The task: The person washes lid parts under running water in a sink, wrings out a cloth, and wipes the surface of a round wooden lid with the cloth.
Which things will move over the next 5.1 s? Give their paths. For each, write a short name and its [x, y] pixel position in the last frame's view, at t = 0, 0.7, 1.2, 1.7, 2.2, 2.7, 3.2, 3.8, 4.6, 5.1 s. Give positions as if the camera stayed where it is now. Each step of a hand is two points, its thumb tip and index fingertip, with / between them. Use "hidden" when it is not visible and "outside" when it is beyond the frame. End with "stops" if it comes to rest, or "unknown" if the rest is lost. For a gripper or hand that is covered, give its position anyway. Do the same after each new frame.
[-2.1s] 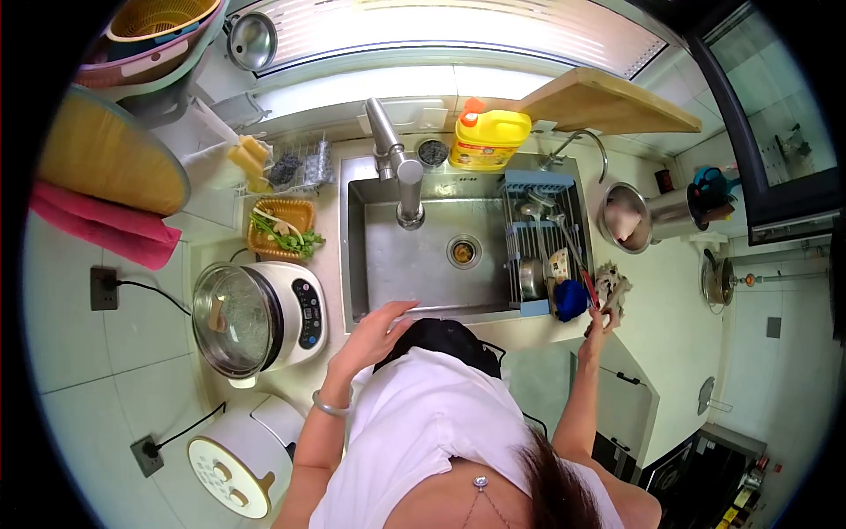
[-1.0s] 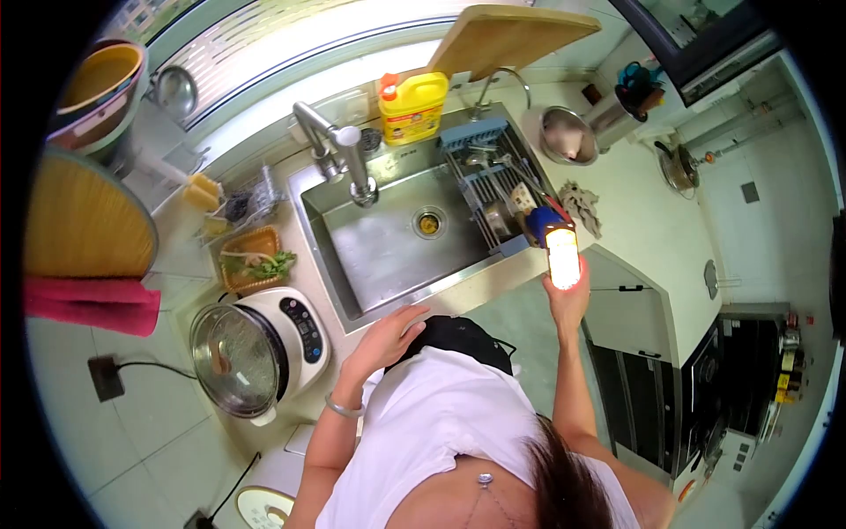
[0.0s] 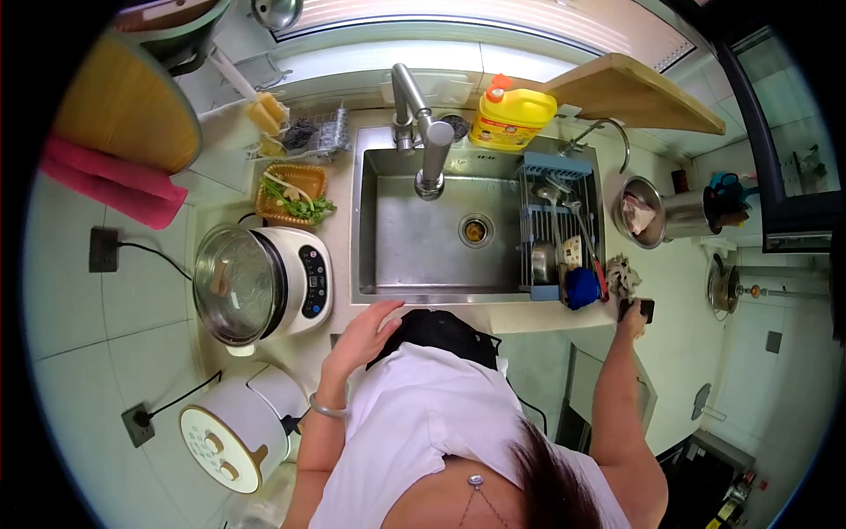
blue cloth: [582, 287] [457, 267] [467, 257] [463, 315] [475, 233] [461, 261] [483, 250] [479, 335] [466, 221] [464, 227]
left hand: [399, 322]/[401, 304] [478, 280]/[459, 244] [442, 276]/[447, 232] [492, 353]/[502, 347] [494, 212]/[483, 234] [472, 252]/[483, 229] [498, 257]/[526, 241] [443, 475]/[545, 453] [497, 196]/[494, 210] [465, 218]/[449, 205]
right hand: [633, 298]/[636, 305] [491, 274]/[471, 265] [438, 303]/[441, 250] [455, 385]/[429, 347] [451, 244]/[457, 237] [460, 287]/[443, 254] [437, 280]/[442, 253] [474, 440]/[398, 411] [445, 239]/[456, 237] [470, 251]/[488, 213]

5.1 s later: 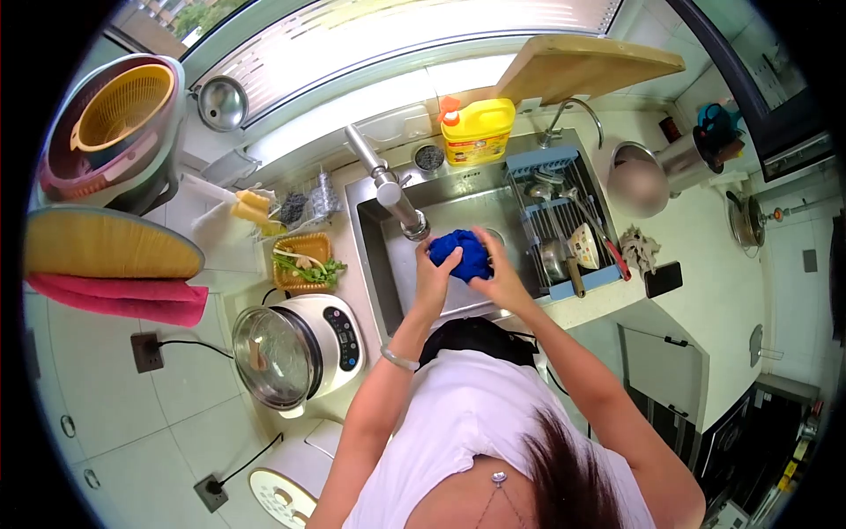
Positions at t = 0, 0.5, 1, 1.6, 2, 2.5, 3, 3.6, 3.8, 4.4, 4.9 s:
blue cloth: [461, 254] [457, 265] [482, 295] [342, 335] [218, 278] [160, 336] [143, 390] [143, 444] [193, 403] [370, 431] [376, 385]
pink towel: [119, 299] [119, 299] [86, 304] hidden [92, 405] [264, 399] stops
round wooden lid: [112, 246] [112, 246] [112, 246] [112, 246] [112, 246] [102, 253] [90, 271] [85, 319] [103, 321] [330, 236] [380, 253]
left hand: [455, 248]/[440, 239] [460, 272]/[450, 256] [114, 301]/[105, 333] unknown
right hand: [469, 278]/[476, 237] [472, 262]/[452, 266] [494, 243]/[472, 252] [330, 311]/[300, 302] [165, 250]/[184, 206] [113, 310]/[133, 311] [95, 368]/[113, 365] [91, 423]/[107, 418] [118, 366]/[131, 353] [385, 444]/[337, 446] [398, 403]/[362, 416]

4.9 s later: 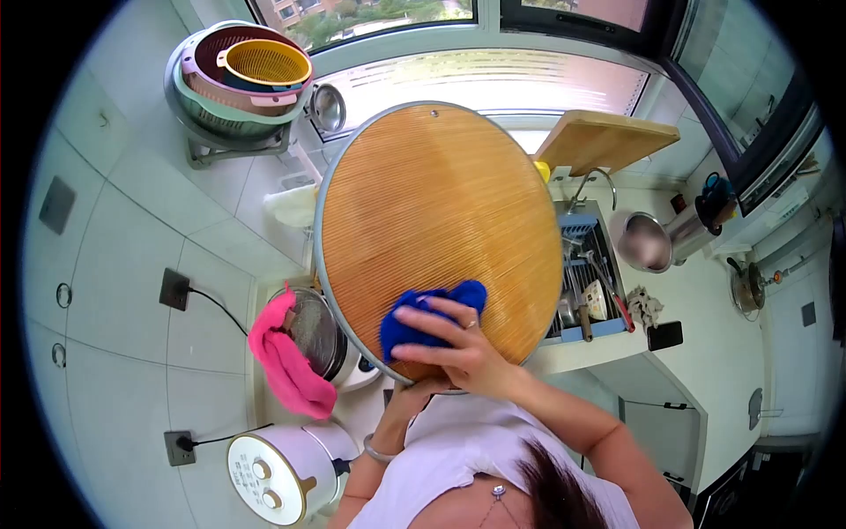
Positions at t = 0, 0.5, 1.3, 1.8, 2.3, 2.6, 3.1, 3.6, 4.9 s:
blue cloth: [426, 320] [390, 259] [359, 195] [447, 337] [482, 345] [457, 336] [548, 299] [471, 122] [348, 166]
round wooden lid: [439, 245] [453, 251] [460, 248] [456, 261] [439, 255] [437, 252] [438, 246] [431, 246] [445, 259]
left hand: [441, 384]/[444, 353] [434, 370]/[431, 343] [436, 362]/[432, 339] [352, 340]/[392, 311] [341, 347]/[374, 316] [349, 342]/[385, 313] [344, 334]/[374, 308] [346, 345]/[366, 322] [381, 343]/[386, 328]
right hand: [438, 345]/[407, 344] [416, 278]/[384, 282] [399, 210]/[363, 213] [484, 360]/[448, 372] [504, 371]/[473, 373] [482, 361]/[448, 361] [566, 309]/[553, 306] [484, 138]/[471, 120] [364, 171]/[343, 172]

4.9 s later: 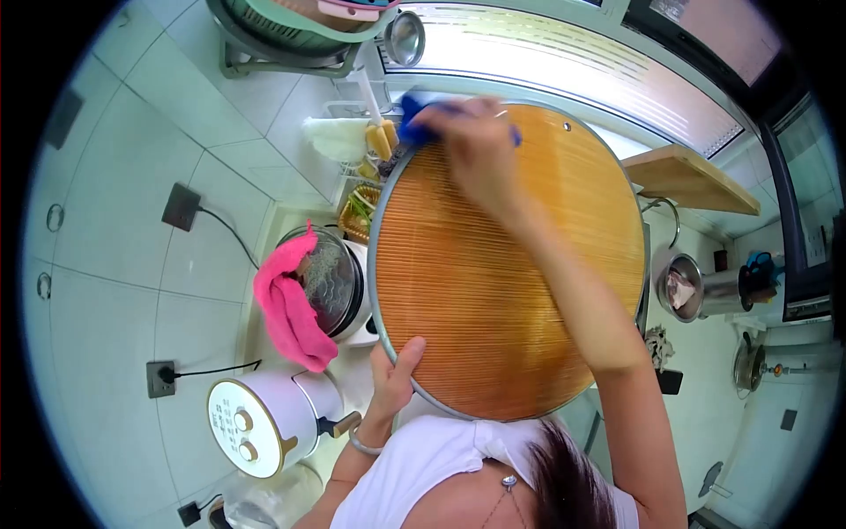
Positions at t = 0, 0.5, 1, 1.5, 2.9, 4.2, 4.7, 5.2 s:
blue cloth: [431, 120] [496, 359] [489, 313] [448, 344] [543, 257] [613, 296] [637, 270] [638, 307]
round wooden lid: [508, 261] [495, 257] [499, 256] [490, 255] [507, 251] [528, 262] [511, 289] [502, 392]
left hand: [414, 341]/[422, 322] [357, 316]/[393, 299] [361, 303]/[393, 285] [356, 295]/[397, 286] [353, 285]/[382, 270] [364, 317]/[391, 302] [374, 358]/[360, 330] [367, 401]/[368, 385]
right hand: [450, 133]/[422, 126] [528, 381]/[500, 388] [513, 344]/[486, 329] [469, 369]/[438, 365] [561, 268]/[551, 250] [636, 300]/[643, 268] [658, 242]/[660, 228] [704, 231]/[721, 184]

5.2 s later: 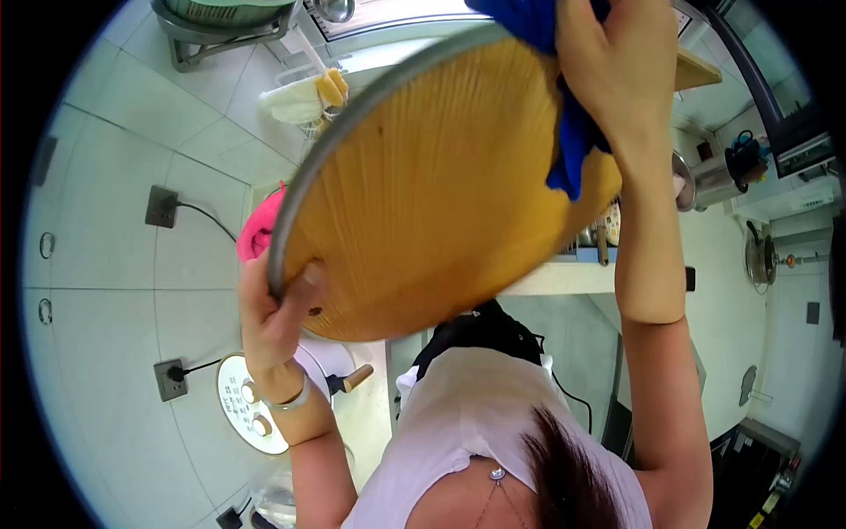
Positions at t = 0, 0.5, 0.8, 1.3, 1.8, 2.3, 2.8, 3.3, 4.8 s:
blue cloth: [562, 73] [455, 239] [354, 274] [458, 236] [353, 300] [463, 236] [364, 290] [309, 256] [347, 210]
round wooden lid: [443, 185] [409, 235] [428, 242] [406, 256] [403, 252] [392, 262] [394, 267] [382, 270] [391, 273]
left hand: [327, 277]/[327, 261] [351, 316]/[346, 297] [361, 317]/[343, 297] [333, 309]/[314, 294] [324, 307]/[308, 292] [317, 311]/[310, 293] [317, 327]/[317, 308] [324, 331]/[324, 313] [351, 356]/[340, 346]
right hand: outside [452, 234]/[474, 208] [358, 261]/[348, 245] [463, 229]/[470, 210] [346, 297]/[326, 293] [458, 229]/[460, 219] [378, 299]/[362, 265] [317, 264]/[302, 249] [348, 213]/[344, 197]

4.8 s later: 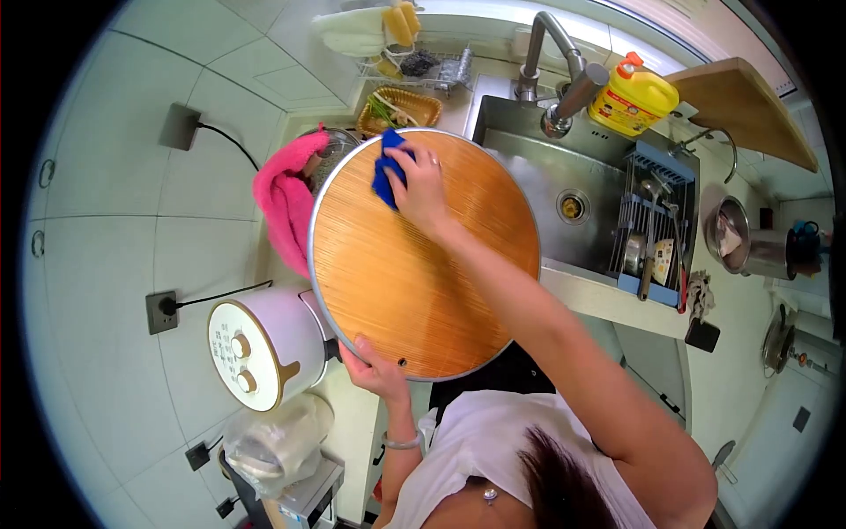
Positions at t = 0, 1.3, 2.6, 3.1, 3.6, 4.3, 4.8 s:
blue cloth: [390, 169] [506, 217] [482, 198] [470, 216] [415, 197] [373, 232] [412, 221]
round wooden lid: [424, 254] [447, 260] [410, 276] [426, 284] [424, 279] [416, 278] [427, 274]
left hand: [358, 339]/[348, 322] [366, 333]/[359, 315] [444, 403]/[434, 376] [298, 305]/[319, 278] [398, 371]/[380, 339] [401, 375]/[373, 348] [406, 376]/[375, 350]
right hand: [390, 172]/[390, 153] [506, 223]/[506, 212] [485, 198]/[488, 183] [473, 226]/[469, 211] [431, 201]/[423, 181] [383, 246]/[376, 230] [419, 223]/[422, 208]

